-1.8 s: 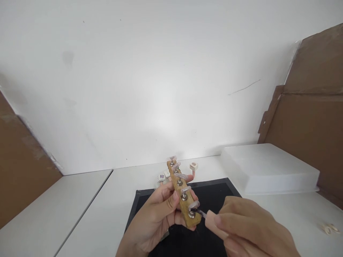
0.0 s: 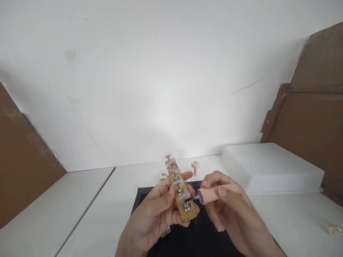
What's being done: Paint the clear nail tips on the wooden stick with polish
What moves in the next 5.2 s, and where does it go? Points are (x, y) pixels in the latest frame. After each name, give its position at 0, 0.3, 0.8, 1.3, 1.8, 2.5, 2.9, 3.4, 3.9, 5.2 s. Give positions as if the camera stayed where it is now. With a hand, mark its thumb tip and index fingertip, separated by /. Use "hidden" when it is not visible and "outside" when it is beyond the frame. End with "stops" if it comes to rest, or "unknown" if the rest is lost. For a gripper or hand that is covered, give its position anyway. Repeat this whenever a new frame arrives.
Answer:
wooden stick with clear nail tips: (180, 188) (180, 189) (180, 190) (180, 190) (181, 190) (180, 190) (175, 187) (161, 182) (168, 187) (173, 190)
pink nail polish brush: (214, 193) (214, 194) (214, 195) (215, 195) (214, 196) (218, 197) (225, 191) (224, 194) (218, 196) (217, 198)
left hand: (180, 187)/(190, 175) (180, 187)/(191, 175) (182, 189)/(192, 176) (182, 192)/(192, 175) (182, 192)/(193, 176) (181, 190)/(191, 175) (175, 185)/(184, 175) (167, 183)/(169, 173) (172, 190)/(173, 180) (177, 194)/(179, 181)
right hand: (215, 182)/(203, 192) (215, 185)/(204, 193) (216, 189)/(204, 195) (217, 188)/(206, 193) (217, 190)/(206, 193) (221, 193)/(210, 194) (230, 190)/(214, 183) (219, 188)/(216, 188) (212, 190)/(210, 194) (218, 199)/(211, 196)

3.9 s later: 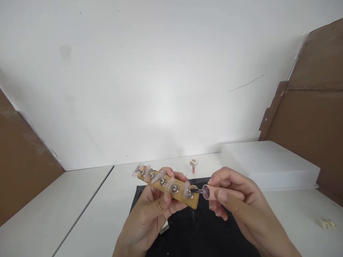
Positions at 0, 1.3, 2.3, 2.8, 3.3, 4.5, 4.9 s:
pink nail polish brush: (219, 193) (218, 196) (220, 194) (222, 194) (224, 196) (230, 200) (235, 191)
left hand: (172, 189)/(172, 177) (176, 193)/(178, 179) (170, 191)/(174, 179) (171, 187)/(179, 177) (172, 182)/(179, 175) (180, 189)/(181, 179) (181, 196)/(180, 186)
right hand: (213, 188)/(210, 192) (219, 197)/(212, 194) (209, 202)/(213, 191) (212, 193)/(204, 192) (213, 194)/(205, 199) (217, 198)/(212, 200) (222, 193)/(214, 193)

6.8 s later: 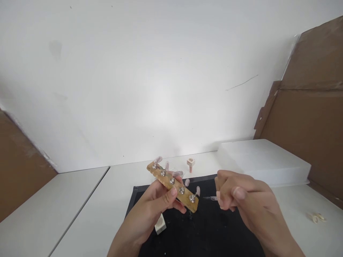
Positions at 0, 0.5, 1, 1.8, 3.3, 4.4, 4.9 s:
wooden stick with clear nail tips: (172, 186) (175, 184) (173, 188) (178, 189) (176, 193) (178, 188) (180, 190)
pink nail polish brush: (221, 196) (226, 203) (228, 202) (226, 203) (227, 195) (233, 204) (232, 203)
left hand: (181, 184)/(184, 181) (184, 191)/(185, 182) (183, 197)/(185, 187) (190, 199)/(190, 190) (188, 200)/(188, 192) (190, 196)/(190, 188) (194, 198)/(193, 189)
right hand: (231, 186)/(223, 215) (220, 191)/(214, 205) (231, 193)/(230, 224) (218, 192)/(224, 224) (221, 184)/(228, 211) (222, 199)/(217, 219) (214, 198)/(216, 219)

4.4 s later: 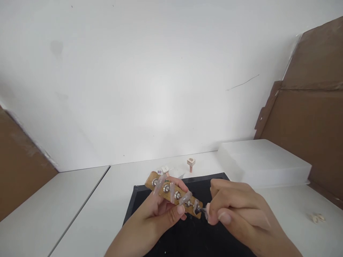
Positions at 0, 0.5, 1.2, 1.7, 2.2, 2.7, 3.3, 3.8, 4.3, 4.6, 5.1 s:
wooden stick with clear nail tips: (174, 194) (176, 196) (177, 199) (176, 200) (175, 199) (172, 200) (173, 199) (176, 203) (174, 206) (175, 205) (177, 202)
left hand: (186, 203)/(187, 194) (189, 205)/(189, 195) (189, 207)/(189, 198) (188, 209)/(189, 201) (187, 209)/(188, 200) (184, 210)/(184, 201) (185, 207)/(186, 199) (189, 213)/(189, 205) (189, 217)/(188, 207) (191, 215)/(189, 205) (191, 212)/(190, 204)
right hand: (215, 210)/(212, 229) (209, 208)/(210, 228) (209, 206)/(209, 227) (207, 203)/(209, 226) (210, 204)/(210, 225) (210, 201)/(214, 223) (224, 214)/(213, 224) (223, 218)/(206, 218) (220, 213)/(212, 216) (220, 216)/(208, 220) (219, 220)/(208, 228)

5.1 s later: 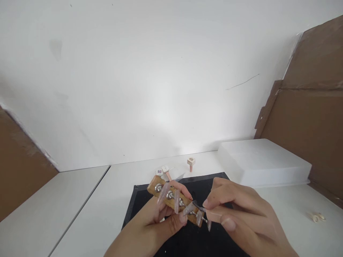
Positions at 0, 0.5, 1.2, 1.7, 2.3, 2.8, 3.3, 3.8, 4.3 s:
pink nail polish brush: (228, 217) (227, 219) (229, 221) (230, 221) (230, 209) (228, 210) (227, 214) (228, 212) (230, 207)
left hand: (189, 210)/(189, 202) (190, 208)/(191, 200) (192, 205)/(193, 198) (188, 206)/(190, 198) (185, 208)/(187, 203) (188, 205)/(189, 198) (185, 202)/(188, 196) (185, 204)/(188, 195) (181, 208)/(186, 198)
right hand: (216, 217)/(206, 225) (219, 225)/(207, 229) (208, 221)/(203, 226) (214, 220)/(205, 224) (210, 202)/(211, 216) (204, 199)/(207, 212) (206, 207)/(208, 220) (205, 202)/(207, 217) (208, 194)/(211, 210)

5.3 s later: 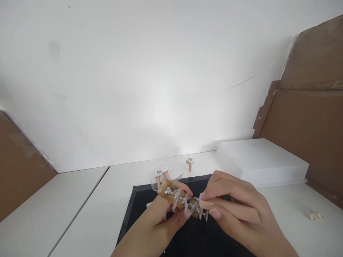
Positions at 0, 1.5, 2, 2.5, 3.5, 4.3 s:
wooden stick with clear nail tips: (179, 198) (182, 201) (162, 184) (151, 182) (152, 183) (151, 180)
pink nail polish brush: (223, 208) (224, 207) (222, 196) (215, 194) (217, 197) (216, 205)
left hand: (191, 206)/(194, 198) (189, 210)/(193, 202) (172, 185)/(173, 179) (165, 179)/(164, 173) (165, 182)/(165, 174) (164, 179)/(165, 173)
right hand: (207, 198)/(202, 206) (206, 198)/(204, 205) (209, 193)/(206, 192) (205, 194)/(203, 193) (207, 196)/(206, 199) (206, 200)/(208, 208)

